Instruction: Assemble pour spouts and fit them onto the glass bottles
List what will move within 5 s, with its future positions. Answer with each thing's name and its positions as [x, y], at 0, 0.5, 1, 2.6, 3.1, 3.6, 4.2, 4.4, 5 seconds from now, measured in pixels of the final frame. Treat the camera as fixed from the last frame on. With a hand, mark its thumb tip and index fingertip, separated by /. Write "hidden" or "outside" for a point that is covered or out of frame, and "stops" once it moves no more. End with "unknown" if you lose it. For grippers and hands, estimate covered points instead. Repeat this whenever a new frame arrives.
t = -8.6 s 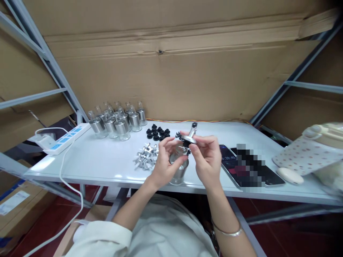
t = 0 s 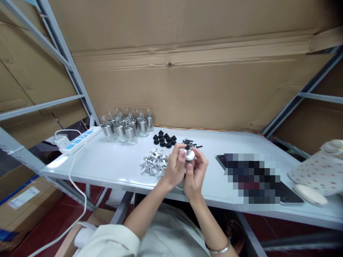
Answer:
silver pour spout with black stopper: [189, 154] [148, 116] [142, 121] [138, 117] stops
glass bottle with steel sleeve: [184, 175] [152, 136] [145, 137] [140, 132] stops
left hand: [183, 150]/[187, 152] [157, 117]/[147, 114] [146, 120]/[143, 121] [88, 115]/[105, 118] [94, 128]/[110, 128] unknown
right hand: [189, 163]/[195, 151] [201, 165]/[199, 157] [199, 163]/[197, 159] [164, 109]/[159, 114] unknown

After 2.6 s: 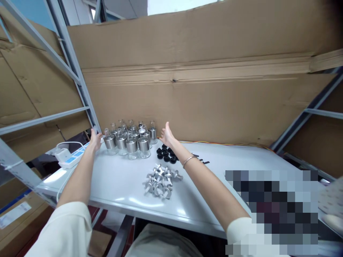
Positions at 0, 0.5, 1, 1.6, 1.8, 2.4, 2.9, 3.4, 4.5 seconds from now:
left hand: [92, 127]/[109, 130] [97, 139]/[112, 140] unknown

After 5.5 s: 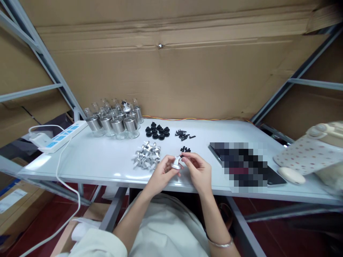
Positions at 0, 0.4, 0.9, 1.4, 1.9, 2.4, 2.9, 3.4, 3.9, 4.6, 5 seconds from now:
silver pour spout: [176, 163] [176, 164] [177, 164] [176, 163] [176, 163] [176, 163] [176, 159] [178, 157] [181, 156] [192, 155] [182, 159]
small black spout cap: [181, 155] [181, 155] [182, 155] [181, 155] [181, 156] [181, 155] [181, 151] [182, 150] [184, 149] hidden hidden
left hand: [182, 167]/[177, 163] [181, 168]/[181, 163] [181, 168]/[184, 167] [180, 167]/[182, 166] [178, 166]/[179, 167] [178, 167]/[180, 167] [176, 164]/[179, 154] [160, 132]/[167, 127] [167, 134]/[167, 135] [176, 161]/[174, 164] [174, 158]/[172, 160]
right hand: [183, 158]/[182, 155] [183, 158]/[184, 159] [183, 158]/[185, 160] [184, 158]/[184, 159] [175, 168]/[183, 159] [175, 169]/[184, 162] [178, 164]/[183, 151] [179, 162]/[184, 147] [181, 160]/[185, 148] [189, 156]/[191, 149] [180, 164]/[186, 155]

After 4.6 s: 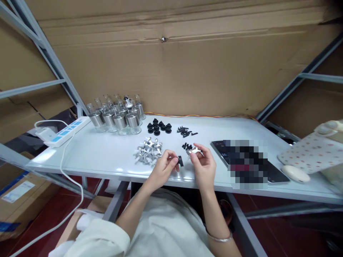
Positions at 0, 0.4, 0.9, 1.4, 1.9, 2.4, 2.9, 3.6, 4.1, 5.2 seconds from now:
silver pour spout: [194, 151] [183, 155] [183, 154] [182, 154] [180, 156] [179, 155] [181, 154] [180, 156] [177, 157] [177, 159]
left hand: [177, 157]/[176, 160] [176, 153]/[174, 155] [179, 160]/[175, 153] [178, 162]/[174, 154] [177, 163]/[175, 157] [177, 162]/[174, 158] [176, 161]/[178, 153] [177, 160]/[178, 154] [177, 163]/[175, 158] [175, 166]/[174, 160]
right hand: [191, 152]/[193, 145] [181, 159]/[188, 151] [182, 157]/[188, 150] [181, 159]/[185, 153] [177, 163]/[181, 154] [177, 163]/[179, 155] [180, 159]/[179, 150] [181, 163]/[179, 156] [179, 164]/[176, 158] [178, 167]/[176, 162]

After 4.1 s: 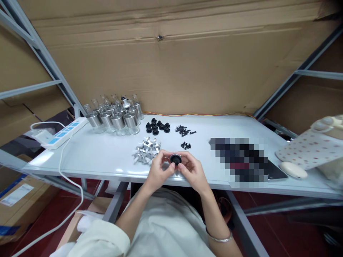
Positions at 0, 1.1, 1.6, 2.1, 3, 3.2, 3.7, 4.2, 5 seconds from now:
silver pour spout: [176, 156] [175, 159] [175, 159] [177, 158] [179, 154] [182, 153] [186, 156] [184, 156] [184, 153]
black ribbed stopper: [176, 160] [175, 162] [175, 163] [177, 160] [179, 158] [182, 158] [189, 162] [187, 160] [180, 160]
left hand: [175, 163]/[173, 157] [174, 166]/[173, 160] [174, 166]/[172, 161] [175, 159]/[175, 158] [172, 158]/[173, 147] [125, 120]/[120, 109] [117, 112]/[114, 106] [114, 113]/[109, 109] [184, 168]/[187, 147]
right hand: [177, 163]/[175, 157] [177, 166]/[175, 162] [177, 167]/[176, 163] [178, 160]/[177, 159] [179, 159]/[179, 153] [184, 157]/[179, 154] [181, 157]/[189, 155] [180, 157]/[181, 150] [183, 156]/[183, 149]

